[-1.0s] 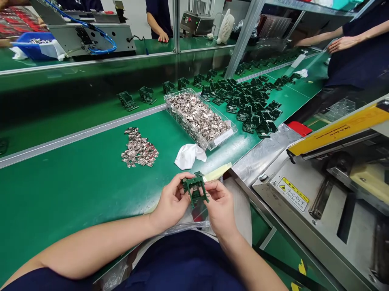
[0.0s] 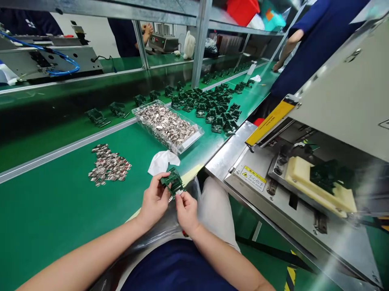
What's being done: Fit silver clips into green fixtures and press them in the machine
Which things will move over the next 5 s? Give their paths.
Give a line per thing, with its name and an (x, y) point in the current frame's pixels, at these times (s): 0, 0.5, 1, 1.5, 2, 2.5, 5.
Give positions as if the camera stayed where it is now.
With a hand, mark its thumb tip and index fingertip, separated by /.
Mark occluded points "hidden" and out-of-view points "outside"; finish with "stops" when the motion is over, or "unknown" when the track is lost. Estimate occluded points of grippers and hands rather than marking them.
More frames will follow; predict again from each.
green plastic fixture: (173, 182) (173, 177) (171, 174) (173, 176) (175, 180) (182, 181) hidden
green plastic fixture: (328, 175) (328, 175) (328, 175) (328, 175) (328, 175) (328, 175) (82, 120)
left hand: (170, 186)/(169, 175) (172, 182)/(170, 170) (171, 179)/(166, 171) (172, 181)/(168, 172) (174, 183)/(170, 173) (183, 186)/(180, 175) (86, 121)/(66, 116)
right hand: (177, 193)/(178, 204) (174, 200)/(177, 213) (188, 193)/(187, 196) (177, 180)/(176, 180) (177, 181)/(179, 184) (189, 188)/(196, 172) (138, 166)/(133, 167)

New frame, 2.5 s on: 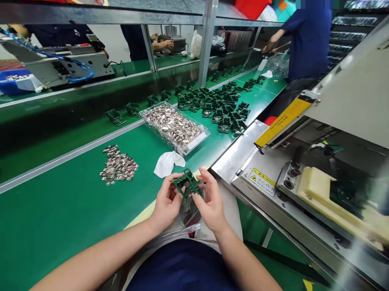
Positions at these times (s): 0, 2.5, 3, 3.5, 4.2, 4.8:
green plastic fixture: (346, 195) (95, 123) (105, 120) stops
green plastic fixture: hidden outside outside (46, 174) (152, 188) (153, 192)
left hand: (187, 189)/(184, 177) (98, 124)/(80, 119) (8, 176)/outside unknown
right hand: (193, 191)/(200, 175) (142, 167)/(138, 169) (133, 159)/(133, 162) (136, 161)/(138, 161) (163, 190)/(163, 194) (160, 190)/(163, 193)

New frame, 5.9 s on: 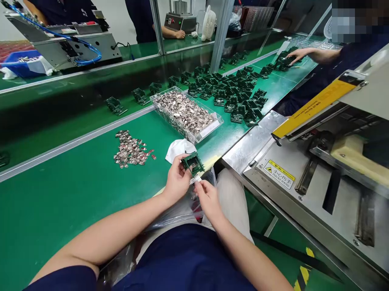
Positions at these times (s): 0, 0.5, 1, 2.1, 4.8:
green plastic fixture: hidden hidden hidden (363, 183) (251, 185)
left hand: (195, 166)/(189, 157) (195, 168)/(190, 158) (198, 171)/(196, 160) (198, 166)/(195, 157) (251, 191)/(262, 176)
right hand: (197, 181)/(195, 190) (194, 182)/(194, 192) (198, 183)/(194, 194) (210, 179)/(206, 179) unknown

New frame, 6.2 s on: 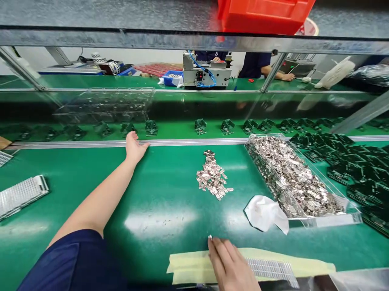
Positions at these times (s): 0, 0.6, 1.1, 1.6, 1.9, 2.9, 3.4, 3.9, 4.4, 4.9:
green plastic fixture: (151, 128) (154, 132) (184, 175) (276, 276) (274, 282) outside outside (322, 279) (314, 264) (323, 280)
left hand: (149, 144)/(136, 131) (161, 140)/(150, 131) (191, 180)/(177, 169) (260, 282)/(251, 242) (260, 287)/(253, 247) (256, 281)/(254, 262) (321, 283)/(300, 253) (296, 268)/(294, 246) (300, 263)/(289, 239) (313, 276)/(294, 249)
right hand: (221, 256)/(207, 241) outside/(201, 288) outside (274, 277)/(268, 272) (263, 271)/(259, 269) (258, 280)/(261, 284) (298, 286)/(284, 288) outside outside outside

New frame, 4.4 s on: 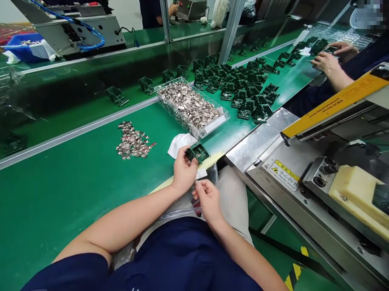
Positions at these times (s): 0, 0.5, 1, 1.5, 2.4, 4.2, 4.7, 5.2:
green plastic fixture: hidden hidden hidden hidden (382, 196) (259, 186) (170, 110) (107, 99)
green plastic fixture: (198, 153) (197, 157) (198, 156) (193, 165) (195, 168) outside hidden hidden
left hand: (200, 158)/(193, 149) (200, 160)/(193, 153) (202, 158)/(193, 151) (193, 170)/(191, 160) (193, 171)/(192, 162) (253, 195)/(267, 179) (164, 117)/(159, 95) (114, 102)/(95, 96)
right hand: (196, 182)/(195, 189) (196, 180)/(192, 187) (190, 193)/(194, 202) (205, 172)/(200, 173) (199, 167)/(205, 165) unknown

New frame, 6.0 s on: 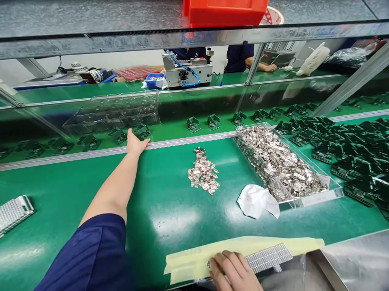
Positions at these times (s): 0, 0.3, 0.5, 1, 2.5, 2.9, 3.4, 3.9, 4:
green plastic fixture: (142, 132) (142, 133) (141, 135) (155, 150) (282, 289) (281, 289) outside (318, 273) (318, 273)
left hand: (150, 136)/(137, 131) (147, 139)/(134, 132) (146, 142)/(133, 133) (157, 151)/(149, 143) (259, 277)/(260, 255) (258, 276)/(254, 250) outside/(264, 265) (297, 262)/(273, 236) (295, 262)/(273, 237)
right hand: (220, 267)/(209, 263) (225, 280)/(210, 276) (227, 283)/(211, 275) (227, 272)/(216, 263) (270, 275)/(268, 284) (271, 279)/(269, 284) outside (282, 273)/(265, 272) (279, 269)/(263, 269)

